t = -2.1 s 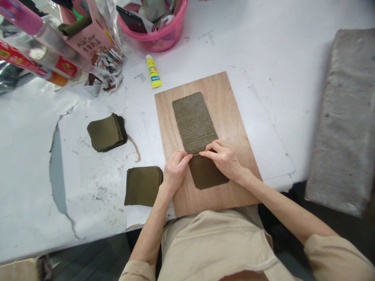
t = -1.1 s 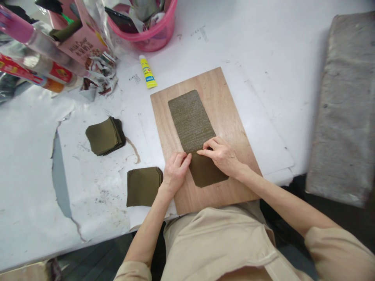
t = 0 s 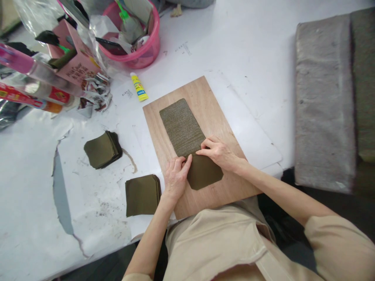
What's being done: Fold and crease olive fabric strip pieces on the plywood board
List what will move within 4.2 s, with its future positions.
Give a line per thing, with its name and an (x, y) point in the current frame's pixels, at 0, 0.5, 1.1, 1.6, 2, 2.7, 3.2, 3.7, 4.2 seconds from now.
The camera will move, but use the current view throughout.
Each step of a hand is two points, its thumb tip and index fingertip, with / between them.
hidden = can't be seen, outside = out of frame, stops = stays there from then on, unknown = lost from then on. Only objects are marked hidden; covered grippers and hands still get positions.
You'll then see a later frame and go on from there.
left hand: (185, 166)/(191, 156) (188, 166)/(196, 154) (193, 163)/(202, 152) (194, 162)/(204, 151) (196, 160)/(207, 149) (183, 174)/(184, 165) (183, 176)/(184, 171) (180, 169)/(182, 162) (190, 166)/(190, 163)
right hand: (202, 153)/(196, 154) (207, 150)/(202, 152) (212, 148)/(205, 149) (213, 148)/(207, 150) (216, 148)/(209, 148) (218, 150)/(207, 148) (201, 155)/(200, 154) (201, 154)/(203, 156) (201, 157)/(202, 157)

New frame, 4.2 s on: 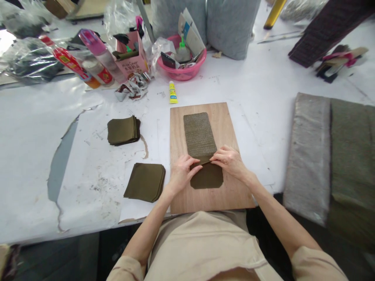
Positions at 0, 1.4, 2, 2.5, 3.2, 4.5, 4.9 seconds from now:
olive fabric piece with folded edge: (207, 175) (204, 175) (206, 178) (192, 183) (147, 185) (145, 182) (148, 182)
left hand: (201, 165)/(200, 163) (194, 165)/(197, 166) (194, 167)/(197, 168) (185, 179)/(188, 181) (129, 192)/(132, 187) (133, 185)/(130, 179) (135, 184)/(132, 177)
right hand: (211, 161)/(211, 162) (222, 147)/(220, 146) (228, 147)/(228, 144) (199, 173)/(196, 161) (142, 168)/(145, 170) unknown

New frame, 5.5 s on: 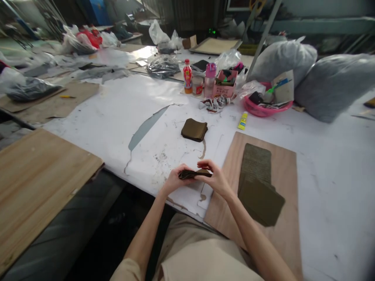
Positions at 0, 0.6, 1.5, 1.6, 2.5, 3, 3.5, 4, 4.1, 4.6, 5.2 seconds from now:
stack of olive fabric pieces: (193, 174) (192, 170) (194, 161) (193, 155) (195, 129) (196, 130) (197, 130) (202, 131) stops
flat olive fabric piece: (264, 202) (264, 202) (264, 202) (264, 202) (264, 202) (264, 202) (264, 202) (262, 198) (265, 200) (335, 222) (258, 219)
left hand: (193, 179)/(192, 172) (188, 172)/(187, 168) (192, 156)/(192, 153) (191, 149)/(191, 147) (190, 122)/(188, 120) (198, 128)/(198, 122) (201, 131)/(198, 123) (229, 170)/(233, 168) (237, 189)/(243, 188) (243, 202)/(248, 198) (237, 197)/(242, 198)
right hand: (196, 175)/(199, 165) (198, 176)/(201, 166) (199, 159)/(199, 156) (199, 153)/(198, 151) (200, 129)/(203, 126) (199, 129)/(205, 127) (228, 190)/(227, 184) (257, 211)/(255, 205) (260, 211)/(256, 205) (366, 243)/(357, 243) (253, 235)/(252, 232)

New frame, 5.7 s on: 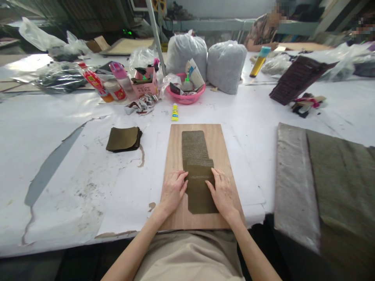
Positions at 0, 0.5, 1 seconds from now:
left hand: (186, 181)/(189, 174) (185, 182)/(188, 178) (188, 172)/(187, 170)
right hand: (210, 179)/(211, 169) (211, 180)/(211, 170) (207, 163)/(210, 159)

